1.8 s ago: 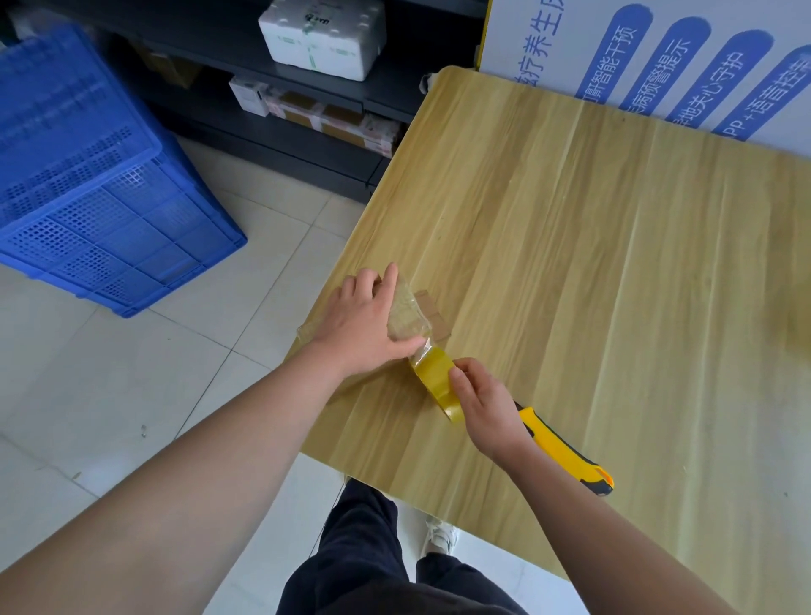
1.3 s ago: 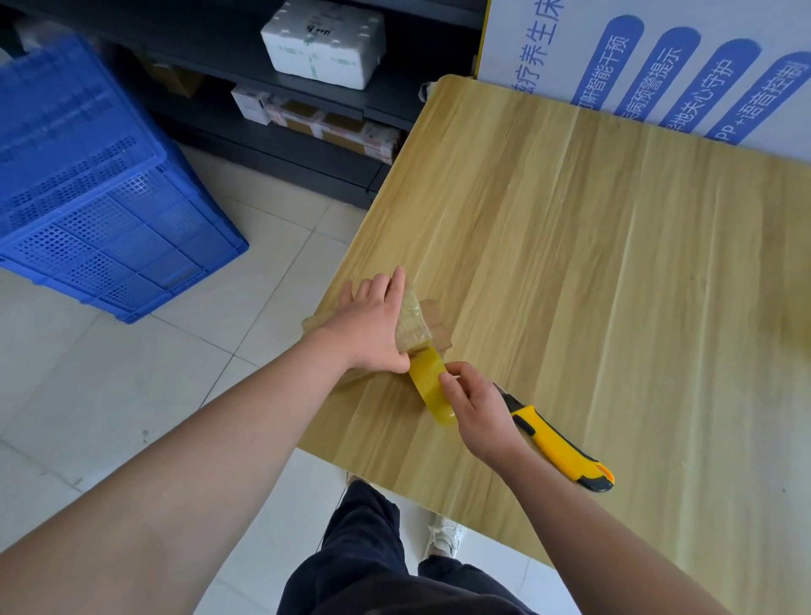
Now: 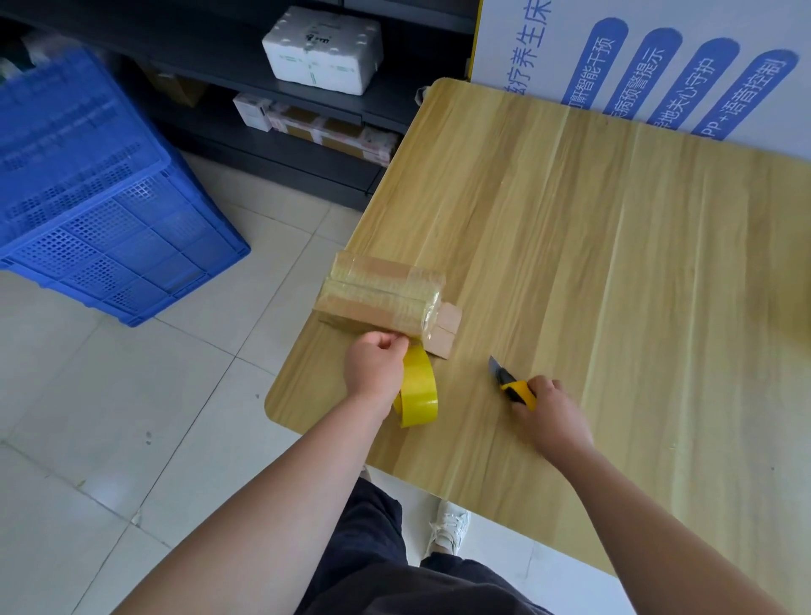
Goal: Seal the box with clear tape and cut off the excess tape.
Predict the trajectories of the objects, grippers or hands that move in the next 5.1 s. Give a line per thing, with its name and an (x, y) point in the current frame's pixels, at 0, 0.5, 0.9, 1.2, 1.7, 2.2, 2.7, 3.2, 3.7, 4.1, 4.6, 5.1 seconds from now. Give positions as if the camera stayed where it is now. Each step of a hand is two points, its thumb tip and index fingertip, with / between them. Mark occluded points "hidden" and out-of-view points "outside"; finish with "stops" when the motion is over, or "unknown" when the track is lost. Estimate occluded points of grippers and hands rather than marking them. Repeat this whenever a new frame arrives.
small taped cardboard box: (383, 299) (383, 298) (379, 293) (378, 287) (378, 287) (378, 287) (378, 287) (373, 280) (432, 296) stops
yellowish clear tape roll: (417, 387) (412, 390) (397, 394) (391, 388) (389, 386) (387, 387) (381, 378) (362, 394) (358, 390) (375, 368) (419, 319) (442, 353)
yellow and black utility knife: (528, 397) (459, 302) (456, 297) (475, 314) (465, 362) (503, 392) (522, 397) stops
left hand: (402, 333)/(401, 339) (416, 338)/(407, 343) (413, 349)/(407, 348) (406, 336)/(405, 343) (403, 330)/(404, 344) (401, 335)/(402, 344) (393, 325)/(393, 335) (373, 339)/(372, 349) (368, 330)/(366, 337) (372, 305)/(367, 312) (372, 257)/(373, 262) (386, 253)/(385, 253)
right hand: (520, 402)/(530, 392) (418, 294)/(440, 292) (421, 288)/(442, 293) (458, 291)/(465, 297) (450, 357)/(465, 370) (474, 384)/(488, 375) (416, 302)/(420, 264) (394, 317)/(422, 263) (474, 317)/(454, 250) (483, 322)/(466, 251) (409, 335)/(442, 360) (433, 332)/(445, 370)

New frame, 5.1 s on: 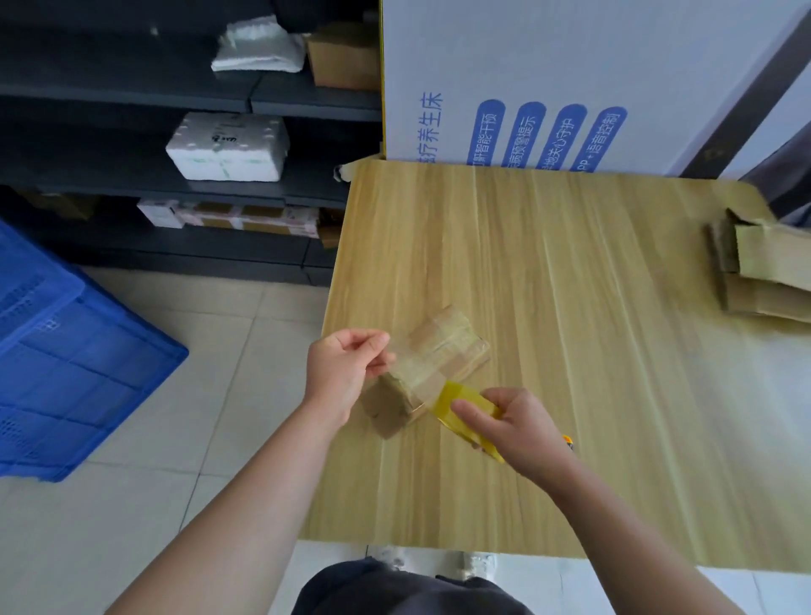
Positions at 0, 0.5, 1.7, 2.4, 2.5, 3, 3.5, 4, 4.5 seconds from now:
yellowish clear tape roll: (469, 418) (454, 420) (461, 421) (460, 425) (461, 427) (448, 425) (445, 444) stops
left hand: (384, 340)/(382, 339) (387, 335)/(385, 340) (377, 330)/(376, 333) (377, 340)/(378, 343) (380, 345)/(380, 347) (398, 347)/(401, 335) (401, 339)/(407, 324) (433, 392)/(403, 323) (435, 389)/(400, 324)
right hand: (455, 402)/(476, 434) (439, 388)/(475, 424) (446, 386)/(489, 422) (445, 392)/(482, 425) (443, 394)/(478, 428) (438, 391)/(466, 430) (453, 414)/(444, 445) (459, 416)/(449, 451) (456, 421)/(459, 452)

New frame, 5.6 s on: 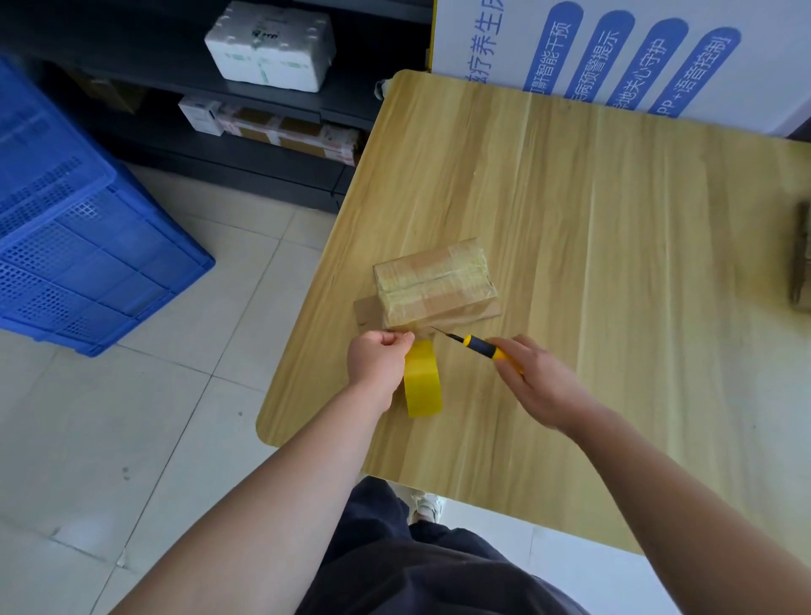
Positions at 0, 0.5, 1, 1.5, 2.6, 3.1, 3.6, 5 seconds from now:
small taped cardboard box: (433, 287) (433, 287) (429, 280) (427, 278) (428, 279) (436, 274) (467, 267) (522, 137)
yellowish clear tape roll: (421, 377) (417, 373) (397, 376) (362, 358) (346, 361) stops
yellow and black utility knife: (498, 354) (496, 357) (496, 381) stops
left hand: (410, 329)/(404, 337) (406, 326)/(400, 334) (404, 326)/(391, 332) (368, 333)/(361, 331) (392, 308)/(373, 285) (386, 258)/(393, 272) (422, 274)/(410, 244) (491, 153)/(484, 135)
right hand: (495, 358)/(483, 342) (486, 352)/(485, 347) (437, 306)/(439, 260) (437, 295)/(436, 252) (441, 299)/(436, 257) (472, 273)/(491, 236) (510, 289)/(521, 257) (546, 158)/(535, 155)

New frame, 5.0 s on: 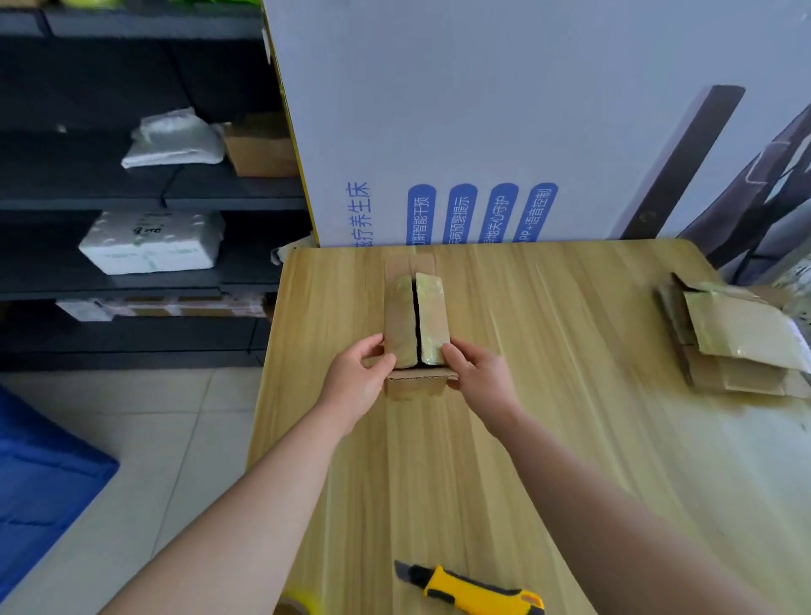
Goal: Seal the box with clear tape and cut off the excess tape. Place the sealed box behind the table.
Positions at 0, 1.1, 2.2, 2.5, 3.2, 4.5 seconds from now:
small taped cardboard box: (417, 332) (396, 275) stops
brown cardboard box with white label strip: (741, 328) (741, 328) (741, 328) (741, 328) (741, 328) (722, 339)
left hand: (393, 354)/(382, 331) (372, 278)/(368, 270) (673, 489)/(658, 433) outside outside outside/(788, 336)
right hand: (444, 347)/(434, 341) (426, 277)/(416, 284) outside outside outside outside

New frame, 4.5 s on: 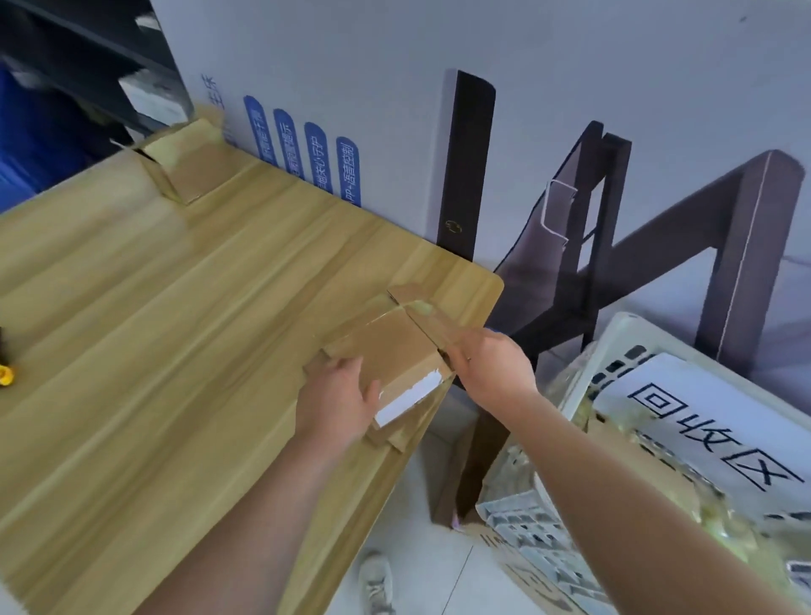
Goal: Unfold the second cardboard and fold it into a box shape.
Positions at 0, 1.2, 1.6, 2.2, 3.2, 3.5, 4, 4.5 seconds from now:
brown cardboard box with white label strip: (390, 356) (319, 365) (157, 439) outside (25, 353) (23, 352) (37, 348) (19, 346)
left hand: (374, 373)/(358, 350) (290, 429)/(235, 385) (10, 581)/outside outside outside outside outside outside
right hand: (464, 346)/(470, 361) (376, 338)/(394, 301) (160, 450)/(209, 392) outside outside outside outside outside

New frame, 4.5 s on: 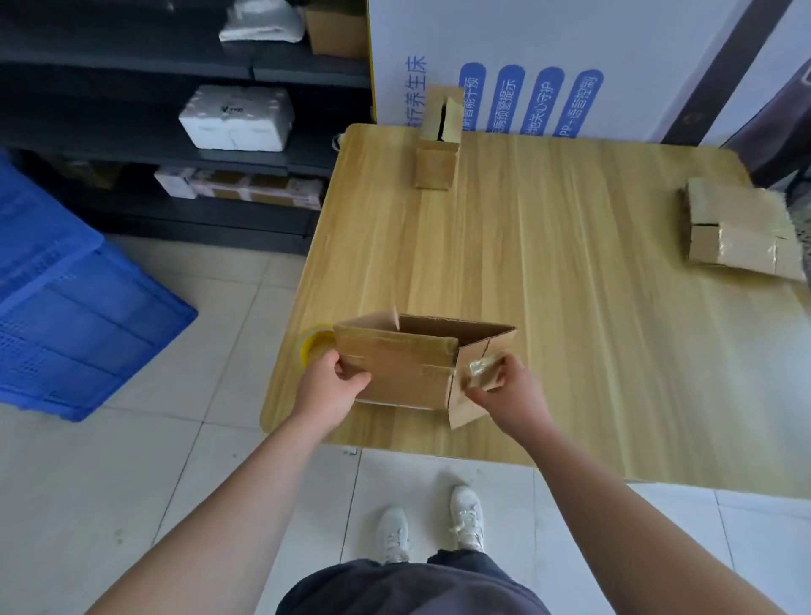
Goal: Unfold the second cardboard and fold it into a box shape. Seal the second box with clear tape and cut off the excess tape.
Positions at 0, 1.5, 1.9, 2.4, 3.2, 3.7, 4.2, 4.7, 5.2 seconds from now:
brown cardboard box with white label strip: (418, 364) (412, 375) (418, 375) (419, 376) (424, 375) (426, 376) (421, 381) (414, 381) (410, 380)
left hand: (371, 374)/(358, 366) (354, 362)/(358, 371) (358, 358)/(381, 337) (390, 404)/(379, 332) (394, 395)/(393, 369) (392, 393)/(394, 375) (385, 376)/(394, 348) (389, 368)/(379, 340) (332, 376)/(331, 348)
right hand: (464, 386)/(490, 370) (462, 384)/(458, 382) (463, 374)/(476, 373) (449, 396)/(476, 369) (465, 393)/(460, 378) (482, 339)/(472, 321) (464, 390)/(462, 366) (428, 404)/(437, 358) (422, 399)/(426, 350)

